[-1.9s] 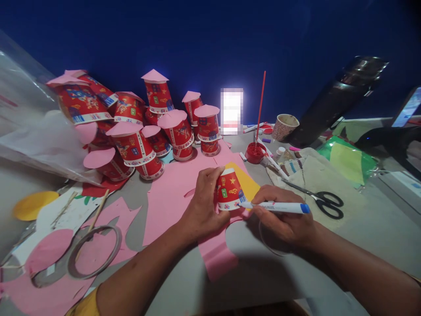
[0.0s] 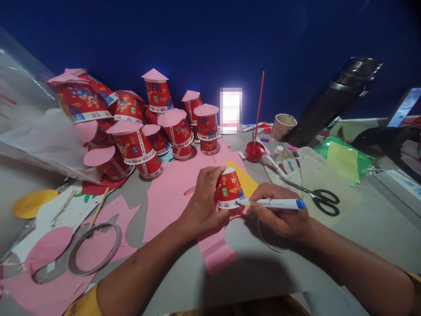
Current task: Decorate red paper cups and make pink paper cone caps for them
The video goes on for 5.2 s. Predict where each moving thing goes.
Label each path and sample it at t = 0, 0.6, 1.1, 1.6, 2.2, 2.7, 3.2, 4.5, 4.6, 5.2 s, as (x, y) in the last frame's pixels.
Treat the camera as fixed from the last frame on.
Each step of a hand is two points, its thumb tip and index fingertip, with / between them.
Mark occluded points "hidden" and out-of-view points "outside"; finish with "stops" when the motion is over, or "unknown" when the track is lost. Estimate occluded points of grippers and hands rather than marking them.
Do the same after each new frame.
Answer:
white marker with blue end: (272, 204) (271, 208) (277, 203) (274, 202) (274, 195) (277, 194) (272, 196) (272, 195) (270, 196) (277, 197)
right hand: (253, 204)/(250, 205) (252, 207)/(249, 211) (257, 204)/(254, 209) (255, 204)/(253, 209) (257, 196)/(258, 203) stops

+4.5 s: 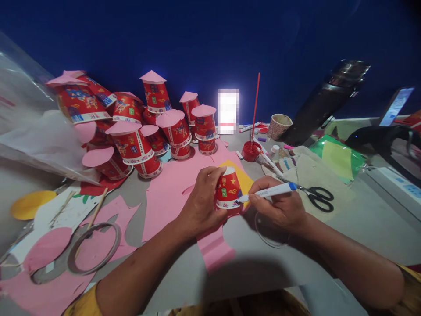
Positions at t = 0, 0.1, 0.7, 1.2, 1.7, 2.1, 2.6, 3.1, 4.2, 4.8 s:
red patterned paper cup: (229, 189) (229, 189) (229, 189) (229, 187) (229, 187) (223, 181) (212, 173) (211, 176) (209, 168) (210, 169)
white marker with blue end: (268, 192) (266, 193) (272, 194) (273, 189) (278, 187) (264, 178) (248, 177) (244, 180) stops
left hand: (225, 205)/(230, 169) (225, 205)/(230, 169) (229, 204)/(230, 169) (233, 204)/(229, 169) (233, 202)/(227, 168) (230, 194)/(216, 160) (212, 185)/(203, 152) (222, 187)/(199, 153) (217, 180)/(198, 151) (217, 182)/(194, 154)
right hand: (251, 196)/(249, 199) (250, 196)/(248, 201) (253, 196)/(251, 201) (258, 190)/(257, 196) (260, 185)/(256, 187) (254, 181)/(249, 169) (243, 194)/(236, 171) (242, 198)/(233, 172) (249, 189)/(234, 174) (249, 188)/(235, 174)

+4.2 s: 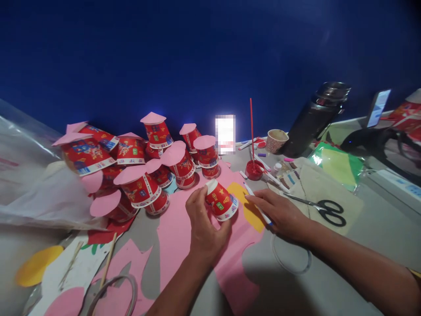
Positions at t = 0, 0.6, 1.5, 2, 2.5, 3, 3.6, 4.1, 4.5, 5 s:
red patterned paper cup: (221, 201) (222, 202) (249, 218) (245, 220) (244, 221) (245, 222) stops
white marker with blue end: (257, 205) (256, 203) (266, 202) (274, 202) (292, 218) (288, 222) stops
left hand: (230, 211)/(209, 187) (231, 215)/(204, 188) (259, 248)/(234, 195) (248, 239)/(239, 199) (250, 237)/(241, 201) (248, 237)/(242, 201) (246, 242)/(245, 204) stops
right hand: (262, 213)/(245, 200) (262, 211)/(245, 199) (265, 249)/(251, 189) (265, 229)/(259, 191) (275, 216)/(271, 218) (272, 219)/(267, 222) (270, 220)/(264, 223) stops

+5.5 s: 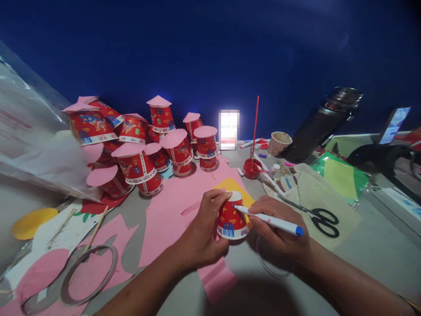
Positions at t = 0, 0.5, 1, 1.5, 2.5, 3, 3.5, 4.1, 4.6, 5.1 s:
white marker with blue end: (270, 219) (270, 219) (270, 221) (272, 219) (275, 214) (274, 213) (273, 216) (267, 227) (274, 222) (277, 214)
right hand: (254, 216)/(248, 217) (254, 215)/(249, 217) (255, 217)/(247, 220) (255, 214)/(249, 216) (259, 209)/(253, 211) (258, 208)/(254, 211) (258, 213)/(254, 218) (252, 223)/(246, 224) (258, 216)/(253, 222) (260, 208)/(255, 211)

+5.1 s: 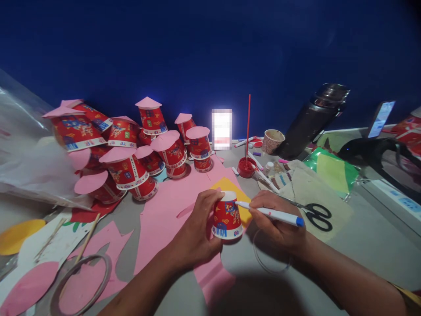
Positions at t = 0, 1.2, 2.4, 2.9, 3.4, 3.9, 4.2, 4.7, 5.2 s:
white marker with blue end: (270, 213) (268, 213) (267, 222) (270, 218) (268, 217) (266, 220) (271, 219) (267, 219) (264, 223)
right hand: (254, 208)/(249, 211) (252, 212)/(250, 218) (251, 216)/(246, 220) (254, 213)/(248, 216) (252, 212)/(246, 216) (249, 215)/(246, 223) (254, 213)/(249, 217) (250, 217)/(247, 224) (248, 220)/(241, 224)

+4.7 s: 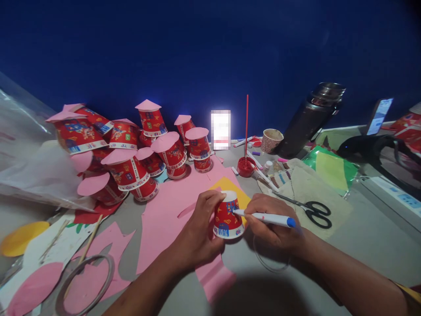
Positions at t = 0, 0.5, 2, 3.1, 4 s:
red patterned paper cup: (228, 215) (228, 216) (228, 215) (239, 199) (227, 216)
white marker with blue end: (265, 217) (263, 220) (277, 213) (273, 186) (279, 190)
left hand: (225, 231)/(229, 197) (223, 233)/(229, 198) (229, 231)/(228, 195) (215, 220)/(211, 191) (224, 238)/(223, 193)
right hand: (249, 215)/(246, 222) (247, 218)/(240, 221) (258, 206)/(250, 208) (257, 186)/(259, 184) (262, 188)/(251, 186)

